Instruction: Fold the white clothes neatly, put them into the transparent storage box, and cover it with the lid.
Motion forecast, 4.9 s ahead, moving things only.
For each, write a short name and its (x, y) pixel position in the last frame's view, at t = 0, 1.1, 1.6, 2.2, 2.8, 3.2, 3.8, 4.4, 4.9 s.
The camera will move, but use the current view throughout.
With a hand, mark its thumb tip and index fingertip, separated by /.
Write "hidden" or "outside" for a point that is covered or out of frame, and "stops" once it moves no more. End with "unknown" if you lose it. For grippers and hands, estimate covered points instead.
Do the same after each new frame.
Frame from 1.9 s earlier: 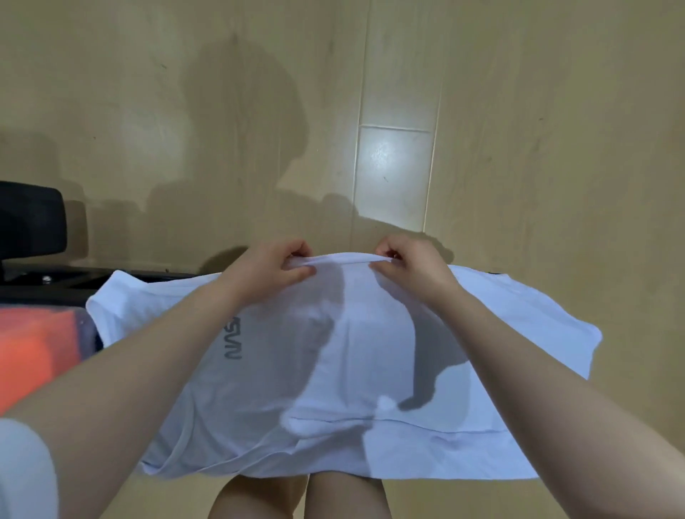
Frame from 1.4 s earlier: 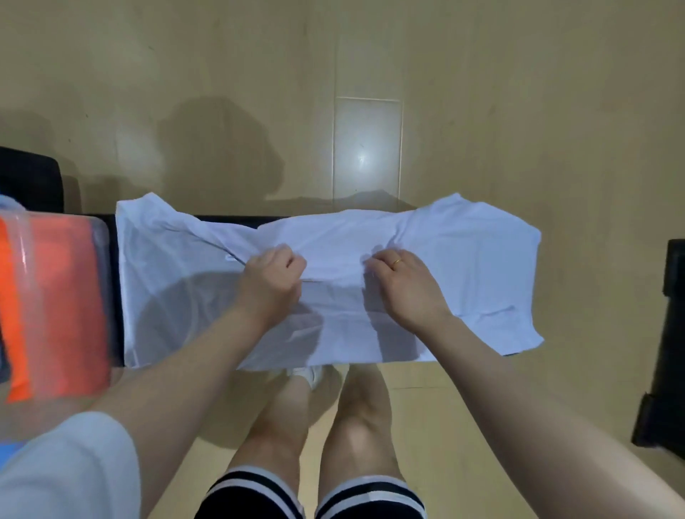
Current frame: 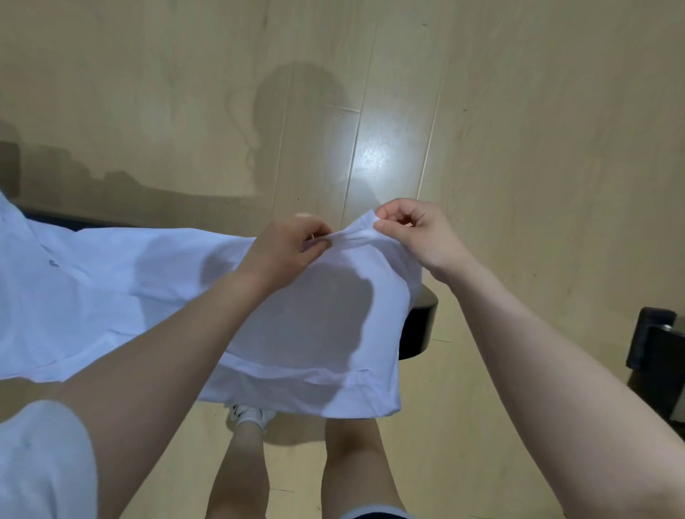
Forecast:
white T-shirt: (198, 305) (177, 318) (174, 317) (154, 312) (203, 318) (190, 318) (167, 321) (162, 329) (132, 319)
left hand: (323, 238)/(327, 239) (255, 312)/(261, 294) (161, 277)/(157, 291) (263, 308)/(269, 285) (323, 285)/(300, 238) (286, 290)/(245, 244) (264, 302)/(227, 259) (187, 315)/(158, 281) outside
right hand: (376, 224)/(375, 223) (396, 309)/(417, 297) (305, 296)/(294, 295) (347, 287)/(357, 266) (429, 279)/(431, 280) (313, 326)/(321, 283) (374, 335)/(367, 331) (242, 333)/(262, 292) (47, 250)/(72, 249)

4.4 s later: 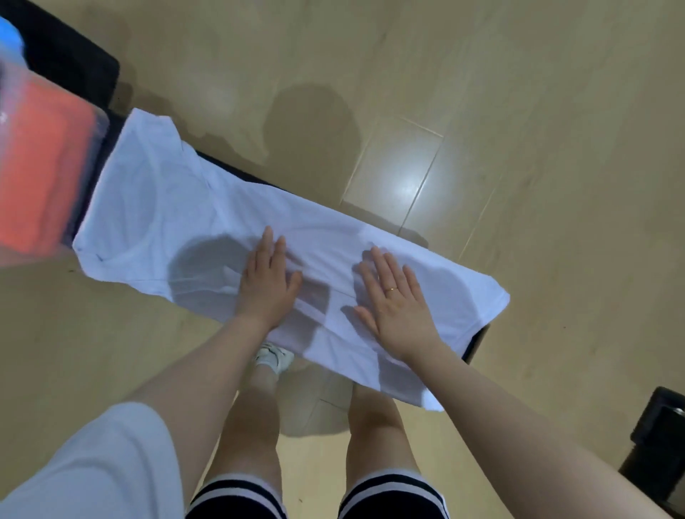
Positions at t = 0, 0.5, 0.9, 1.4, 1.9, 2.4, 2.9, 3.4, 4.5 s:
white T-shirt: (278, 273) (262, 256) (249, 249) (232, 241) (230, 259) (211, 257) (191, 263) (196, 254) (172, 263)
left hand: (298, 268)/(279, 232) (138, 135)/(156, 122) (164, 115)/(155, 115) (103, 166)/(124, 167) (124, 209)/(122, 168) (84, 282)/(78, 285) (91, 267)/(80, 262) (69, 225)/(93, 226) (71, 233)/(57, 229)
right hand: (355, 293)/(367, 265) (204, 181)/(220, 186) (220, 204)/(211, 181) (201, 196)/(199, 184) (191, 187)/(196, 179) (120, 211)/(130, 210) (118, 266)/(131, 257) (126, 240)/(132, 242) (113, 157)/(122, 154)

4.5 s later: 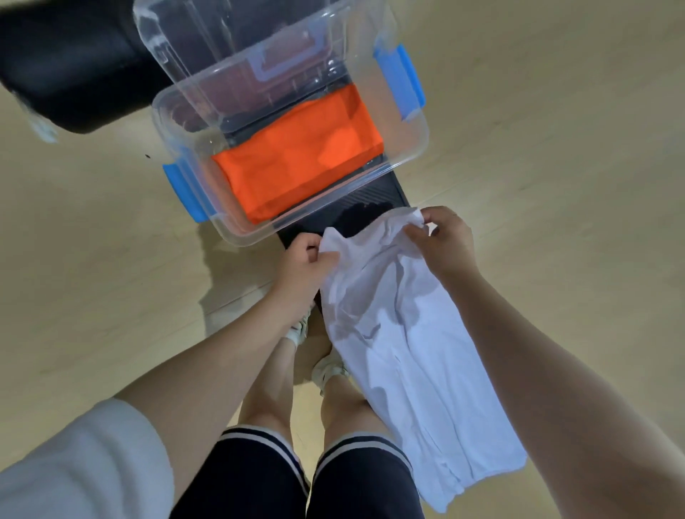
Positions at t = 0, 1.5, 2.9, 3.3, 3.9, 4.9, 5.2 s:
white T-shirt: (417, 348) (412, 365) (420, 373) (423, 380) (450, 406) (400, 328) (396, 319)
left hand: (337, 254)/(334, 247) (383, 356)/(382, 369) (408, 462)/(405, 459) (422, 461)/(415, 466) (421, 468)/(425, 481) (351, 327)/(353, 344) (330, 303)/(329, 295)
right hand: (409, 227)/(411, 226) (451, 329)/(457, 342) (513, 437)/(516, 419) (507, 421)/(508, 418) (530, 424)/(528, 416) (445, 280)/(446, 286) (439, 266)/(441, 263)

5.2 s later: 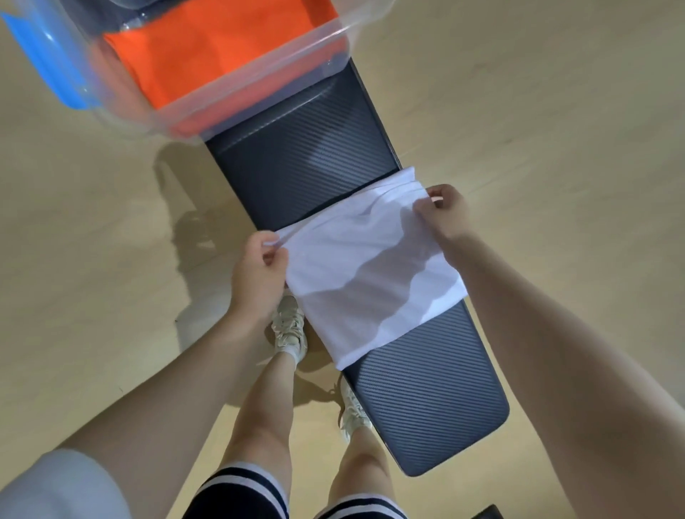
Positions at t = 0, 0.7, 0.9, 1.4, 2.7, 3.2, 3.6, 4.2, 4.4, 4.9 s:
white T-shirt: (366, 265) (365, 264) (356, 257) (343, 241) (358, 279) (361, 279) (363, 273) (343, 281) (340, 266) (243, 68)
left hand: (283, 246)/(281, 236) (335, 279)/(324, 238) (344, 291)/(318, 237) (331, 326)/(302, 325) (325, 304)/(311, 297) (326, 307)/(322, 276) (351, 307)/(328, 266) (295, 304)/(288, 300) (277, 308)/(267, 293) outside
right hand: (418, 200)/(420, 198) (338, 268)/(340, 231) (361, 248)/(366, 213) (464, 286)/(464, 281) (427, 274)/(430, 267) (423, 275)/(429, 248) (425, 280)/(436, 245) (409, 289)/(412, 293) (406, 279)/(412, 285) outside

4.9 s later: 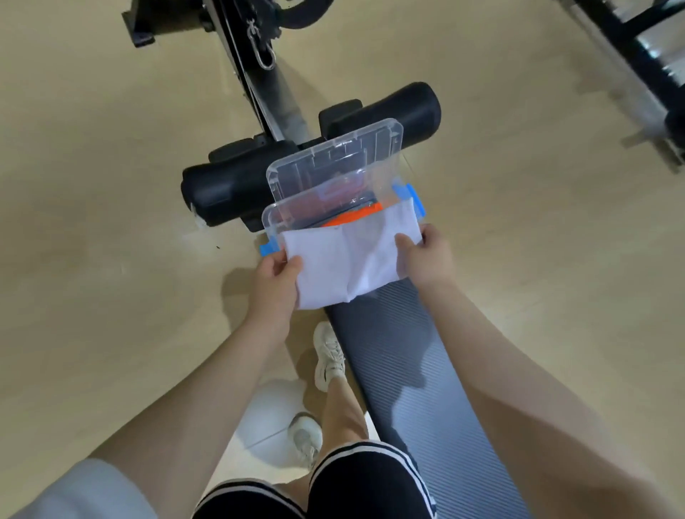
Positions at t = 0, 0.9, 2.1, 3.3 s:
white T-shirt: (348, 257) (342, 269) (338, 276) (338, 276)
transparent lid with blue handle: (337, 177) (337, 177) (352, 145) (343, 236)
left hand: (296, 256)/(297, 251) (321, 261)/(319, 235) (287, 107)/(302, 108) (326, 241)/(364, 203)
right hand: (401, 237)/(405, 241) (357, 248)/(359, 228) (343, 122)/(352, 127) (404, 214)/(433, 208)

